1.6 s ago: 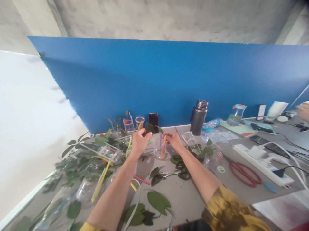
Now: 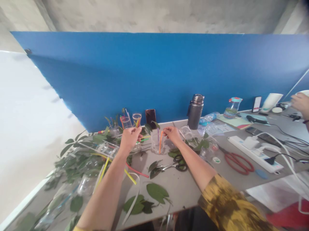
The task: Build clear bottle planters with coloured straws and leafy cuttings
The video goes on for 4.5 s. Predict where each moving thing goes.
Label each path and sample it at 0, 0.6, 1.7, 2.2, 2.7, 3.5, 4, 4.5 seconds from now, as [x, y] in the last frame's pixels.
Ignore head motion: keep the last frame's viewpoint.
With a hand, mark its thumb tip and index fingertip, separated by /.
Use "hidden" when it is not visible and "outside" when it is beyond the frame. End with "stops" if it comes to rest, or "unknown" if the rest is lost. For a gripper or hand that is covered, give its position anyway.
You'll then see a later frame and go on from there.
large leafy cutting: [178, 156] [183, 152] hidden [189, 121] [173, 122] [155, 119] [167, 107] [167, 115]
left hand: [142, 128]/[142, 134] [152, 157]/[149, 161] [156, 160]/[152, 164] [174, 145]/[173, 135] [168, 136]/[170, 137] [155, 134]/[158, 133] [147, 136]/[147, 136] [157, 146]/[149, 132]
right hand: [165, 131]/[163, 131] [174, 149]/[173, 147] unknown

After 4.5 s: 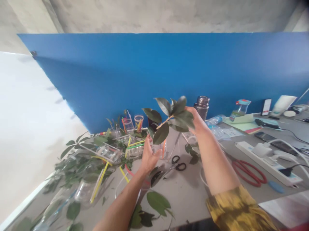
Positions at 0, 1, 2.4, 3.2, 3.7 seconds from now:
orange straw: [165, 148] [165, 148] [165, 141] stops
left hand: [159, 150]/[150, 134] [154, 145]/[151, 136] [163, 148]/[149, 134] unknown
right hand: [173, 115]/[174, 116] [169, 113]/[169, 113] [168, 118]/[170, 120] [165, 122]/[165, 123] [165, 122]/[165, 122]

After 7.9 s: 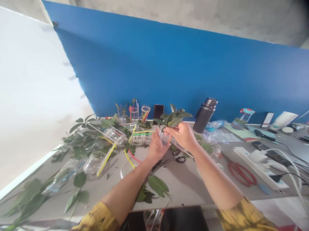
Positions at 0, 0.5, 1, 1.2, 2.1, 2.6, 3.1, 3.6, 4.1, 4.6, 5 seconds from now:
clear bottle piece with pale straws: hidden hidden hidden hidden hidden hidden hidden hidden [174, 146] [187, 150] [185, 151]
right hand: [164, 127]/[167, 130] [165, 123]/[166, 127] [166, 121]/[167, 126] [166, 120]/[167, 125] [165, 127]/[167, 132] [171, 143]/[174, 148] [174, 148]/[173, 149] [179, 146]/[179, 149] [181, 151]/[181, 154] [188, 135]/[188, 140] [179, 122]/[180, 124]

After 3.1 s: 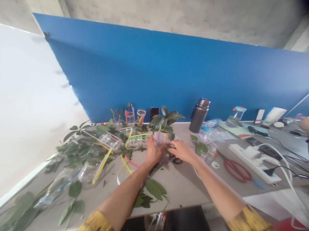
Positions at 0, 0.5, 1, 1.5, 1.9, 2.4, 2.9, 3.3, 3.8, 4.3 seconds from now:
clear bottle piece with pale straws: hidden hidden [172, 148] [184, 151] stops
right hand: [170, 150]/[170, 151] [176, 147]/[176, 151] [178, 153]/[178, 155] [184, 137]/[183, 141] [174, 124]/[174, 126] [168, 127]/[171, 130] [168, 128]/[174, 129] [168, 128]/[173, 128] [170, 126]/[175, 127] [169, 127]/[172, 128]

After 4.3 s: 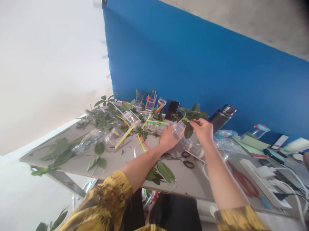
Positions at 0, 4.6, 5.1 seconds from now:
clear plastic bottle planter: [178, 130] [172, 132] [172, 131]
large leafy cutting: [191, 117] [176, 118] [177, 117]
left hand: [179, 137]/[173, 125] [171, 136]/[171, 128] [172, 136]/[173, 125]
right hand: [190, 121]/[191, 123] [186, 127]/[190, 133] [205, 124]/[203, 128]

